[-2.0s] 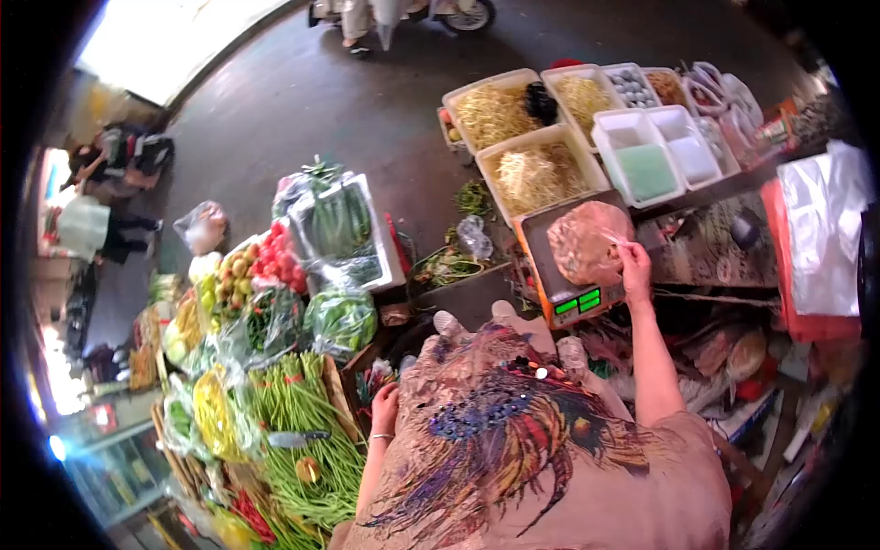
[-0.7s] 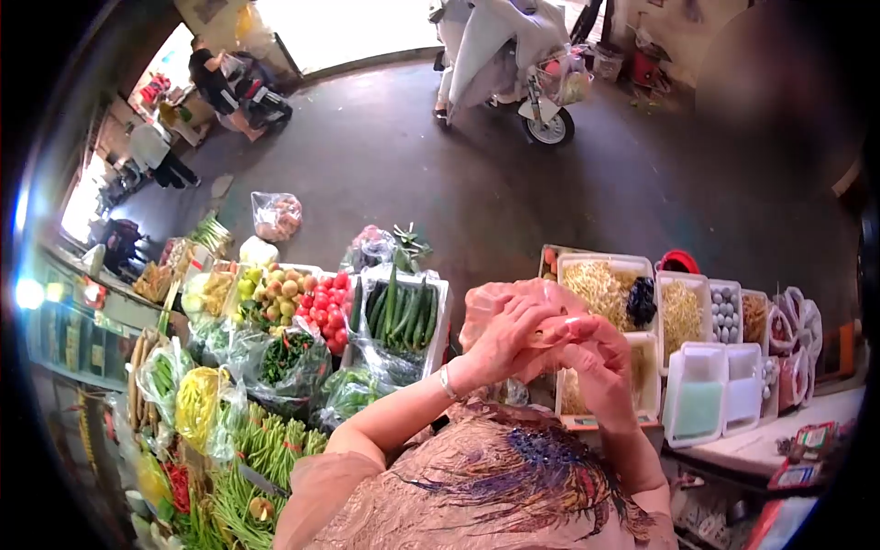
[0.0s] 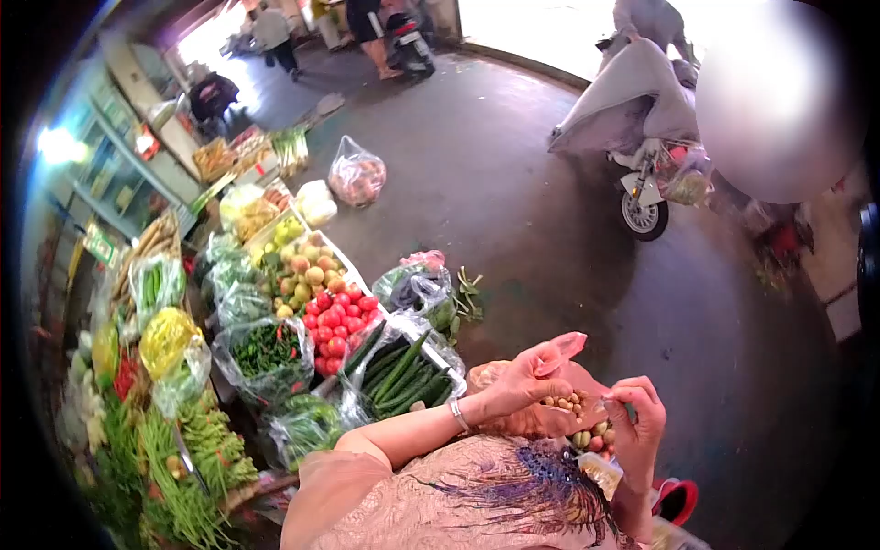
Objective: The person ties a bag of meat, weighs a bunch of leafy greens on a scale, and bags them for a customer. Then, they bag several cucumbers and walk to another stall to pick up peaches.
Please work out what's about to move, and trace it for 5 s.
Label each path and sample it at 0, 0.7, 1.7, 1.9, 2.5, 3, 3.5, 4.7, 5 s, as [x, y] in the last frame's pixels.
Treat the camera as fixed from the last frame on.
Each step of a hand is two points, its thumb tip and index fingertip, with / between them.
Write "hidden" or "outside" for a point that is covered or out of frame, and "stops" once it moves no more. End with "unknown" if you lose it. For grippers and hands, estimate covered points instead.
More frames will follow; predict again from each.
pink plastic bag of meat: [529, 401] [556, 257] [533, 176] [557, 156] [629, 134] [615, 163] [604, 156] [604, 175] [601, 183]
left hand: [570, 374]/[574, 347] [588, 264]/[595, 269] [569, 194]/[568, 188] [578, 177]/[581, 166] [610, 114]/[605, 114] [617, 189]/[604, 189] [611, 177]/[612, 172] [614, 198]/[611, 195] [614, 195]/[613, 195]
right hand: [607, 403]/[614, 400] [588, 257]/[588, 247] [567, 176]/[552, 180] [590, 137]/[569, 147] [618, 120]/[618, 123] [636, 171]/[639, 171] [626, 164]/[632, 163] [621, 196]/[614, 186] [611, 212]/[603, 199]

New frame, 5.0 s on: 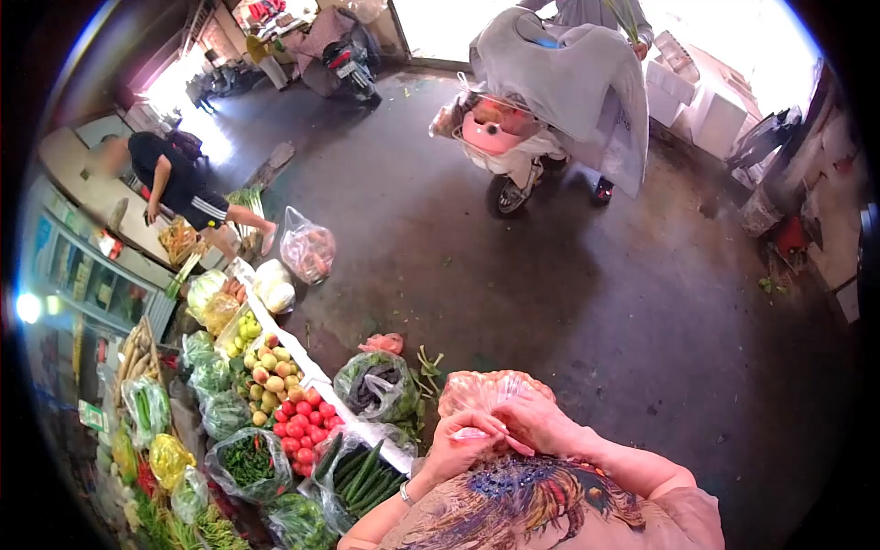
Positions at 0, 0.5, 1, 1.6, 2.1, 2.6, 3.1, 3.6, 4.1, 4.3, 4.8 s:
pink plastic bag of meat: [495, 396] [502, 394] [492, 390] [496, 386] [493, 386] [483, 389] [386, 376] [327, 327] [303, 245] [301, 245] [263, 239]
left hand: [500, 436]/[497, 437] [499, 432]/[498, 425] [513, 420]/[519, 403] [512, 406]/[516, 389] [518, 422]/[518, 418] [468, 409]/[474, 400] [392, 374]/[392, 368] [323, 330]/[318, 316] [299, 232]/[298, 225] [296, 220]/[297, 208] [256, 220]/[258, 212]
right hand: [509, 429]/[498, 413] [508, 428]/[493, 411] [518, 403]/[507, 395] [519, 398]/[510, 400] [523, 391]/[517, 391] [514, 390]/[506, 389] [426, 380]/[426, 379] [364, 320]/[364, 323] [329, 239]/[328, 243] [332, 236]/[330, 240] [281, 237]/[281, 241]

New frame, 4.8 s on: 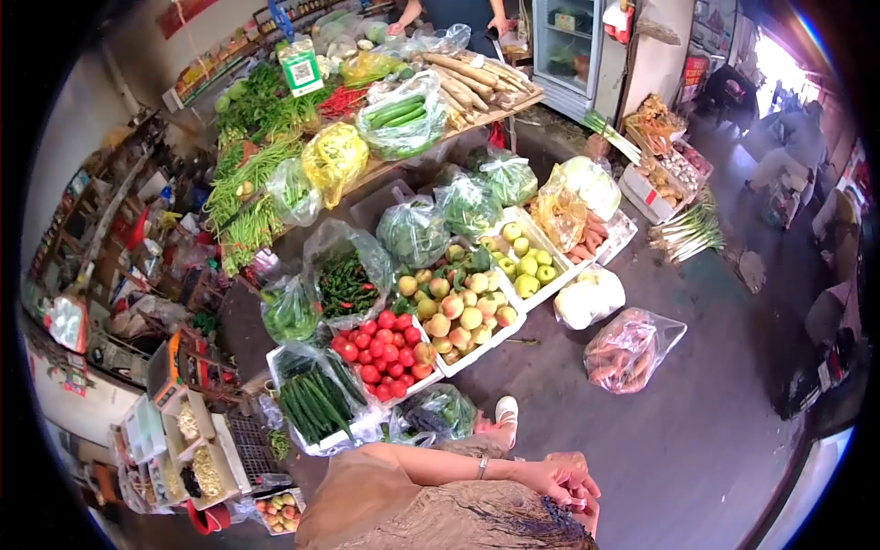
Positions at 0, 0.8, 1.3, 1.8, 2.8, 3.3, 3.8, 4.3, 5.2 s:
pink plastic bag of meat: [567, 470] [574, 326] [588, 349] [561, 411] [378, 455] [283, 433] [238, 403] [186, 250] [242, 202]
left hand: [578, 502]/[600, 495] [543, 319]/[551, 318] [517, 422]/[516, 424] [454, 549]/[456, 546] [307, 532]/[309, 525] [219, 488]/[222, 484] [192, 420]/[196, 418] [193, 378]/[196, 376] [171, 298]/[175, 298]
right hand: [564, 488]/[565, 477] [598, 298]/[591, 315] [593, 331]/[589, 335] [559, 412]/[561, 417] [341, 454]/[342, 458] [255, 419]/[260, 427] [209, 374]/[207, 382] [170, 226]/[171, 231] [219, 200]/[223, 198]

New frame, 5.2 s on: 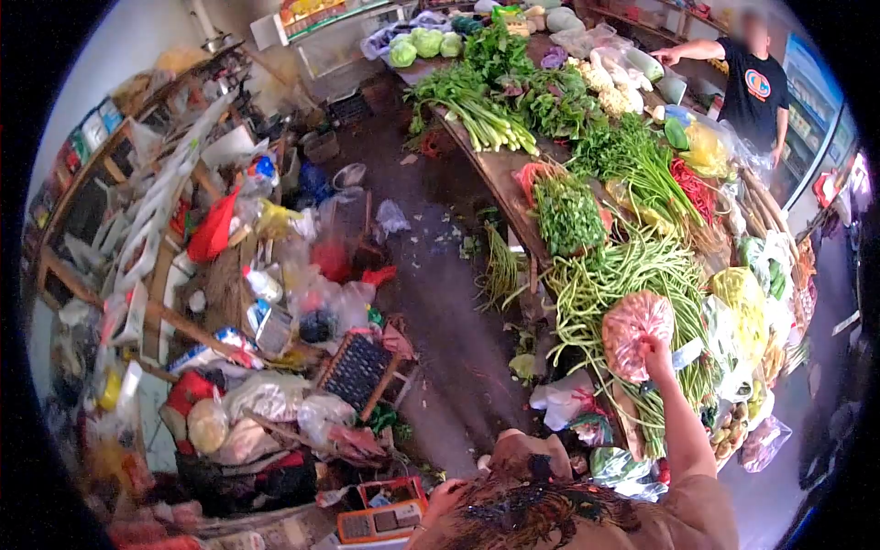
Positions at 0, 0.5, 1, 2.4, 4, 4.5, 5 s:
pink plastic bag of meat: [637, 334] [631, 332] [640, 309] stops
bunch of green and purple amaranth leaves: [553, 102] [553, 102] [553, 102] [545, 108] [551, 152] [534, 145] [528, 151]
left hand: [460, 487]/[463, 482] [434, 362]/[436, 361] [398, 251]/[400, 252] [442, 99]/[445, 98] [488, 87]/[497, 92] [498, 87]/[503, 93] [503, 96]/[506, 105]
right hand: [645, 346]/[644, 339] [640, 269]/[641, 267] [526, 143]/[532, 130] [526, 31]/[527, 26] [499, 97]/[505, 100] [497, 97]/[503, 102] [489, 101]/[500, 102]

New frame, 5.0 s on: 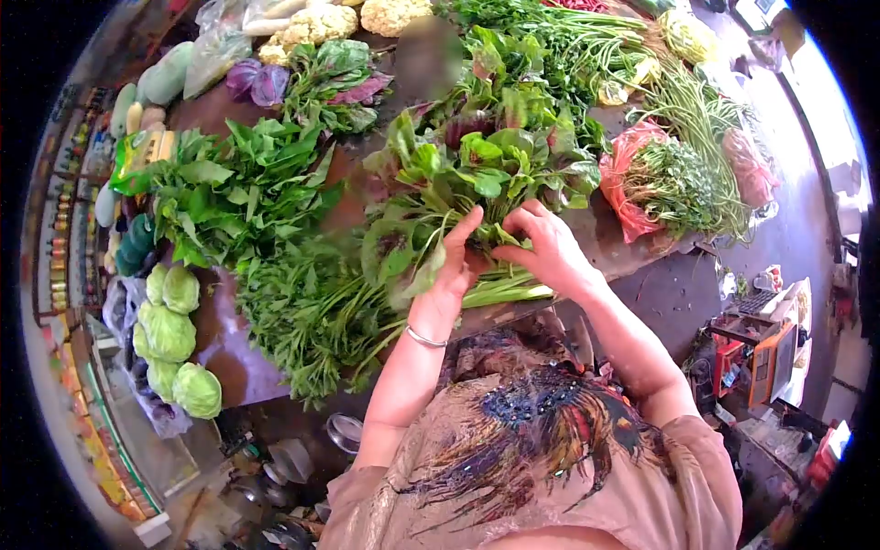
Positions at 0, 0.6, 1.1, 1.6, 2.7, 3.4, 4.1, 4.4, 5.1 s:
bunch of green and purple amaranth leaves: [467, 186] [478, 180] [477, 175] [399, 166] [558, 76] [669, 127] [619, 162] [626, 170] [633, 164]
small bunch of purple amaranth leaves: hidden hidden hidden hidden hidden [540, 162] [511, 169] [527, 169] [429, 162]
left hand: [477, 209]/[491, 208] [494, 206]/[489, 197] [496, 198]/[484, 186] [441, 181]/[432, 170] [563, 121]/[547, 111] [659, 194]/[663, 171] [578, 189]/[533, 163] [570, 209]/[545, 169] [411, 203]/[422, 187]
right hand: [503, 253]/[515, 227] [515, 253]/[515, 224] [540, 246]/[536, 212] [555, 256]/[555, 241] [585, 232]/[547, 195] [668, 147]/[649, 140] [590, 184]/[574, 187] [588, 193]/[582, 174] [614, 194]/[596, 184]

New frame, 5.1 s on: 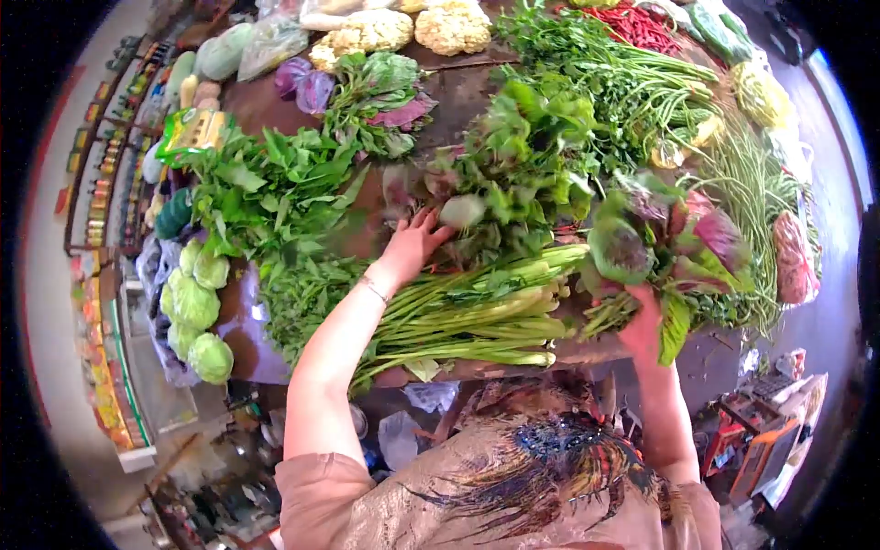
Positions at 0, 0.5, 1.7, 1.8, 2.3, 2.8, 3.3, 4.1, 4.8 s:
bunch of green and purple amaranth leaves: [660, 257] [679, 340] [654, 362] [656, 361] [652, 365] [662, 368] [678, 341] [668, 339] [698, 355]
small bunch of purple amaranth leaves: [454, 206] [419, 220] [410, 182] [422, 204] [432, 186] [396, 154] [347, 145] [651, 268] [690, 299]
left hand: [429, 245]/[443, 230] [366, 234]/[357, 190] [367, 189]/[359, 162] [351, 188]/[337, 174] [416, 212]/[391, 188] [380, 187]/[367, 153] [332, 189]/[329, 145] [561, 330]/[590, 291] [411, 251]/[410, 203]
right hand: [629, 288]/[615, 270] [660, 364]/[655, 356] [618, 385]/[617, 373] [622, 388]/[621, 375] [616, 388]/[620, 375] [622, 393]/[623, 381] [646, 357]/[643, 349] [615, 360]/[588, 300] [643, 363]/[631, 362]

